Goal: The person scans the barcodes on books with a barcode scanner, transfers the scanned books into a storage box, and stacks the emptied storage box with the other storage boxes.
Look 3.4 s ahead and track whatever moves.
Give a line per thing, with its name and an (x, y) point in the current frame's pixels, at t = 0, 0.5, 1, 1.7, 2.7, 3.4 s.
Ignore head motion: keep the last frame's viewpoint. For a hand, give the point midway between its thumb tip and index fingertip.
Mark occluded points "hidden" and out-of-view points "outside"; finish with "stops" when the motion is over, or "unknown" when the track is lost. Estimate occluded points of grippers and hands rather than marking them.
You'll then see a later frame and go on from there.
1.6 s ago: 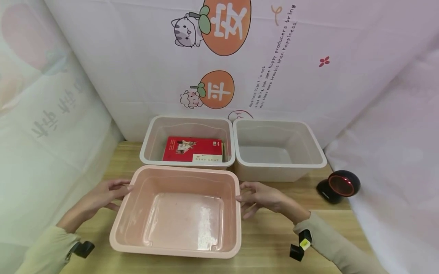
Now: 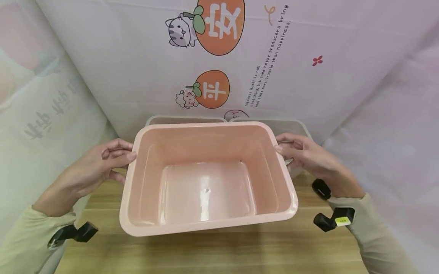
pink plastic storage box: (208, 177) (237, 141) (258, 122) (291, 117) (279, 131) (274, 139)
left hand: (140, 155) (168, 122) (198, 102) (235, 100) (240, 124) (239, 136)
right hand: (277, 150) (300, 115) (316, 104) (344, 101) (322, 118) (311, 131)

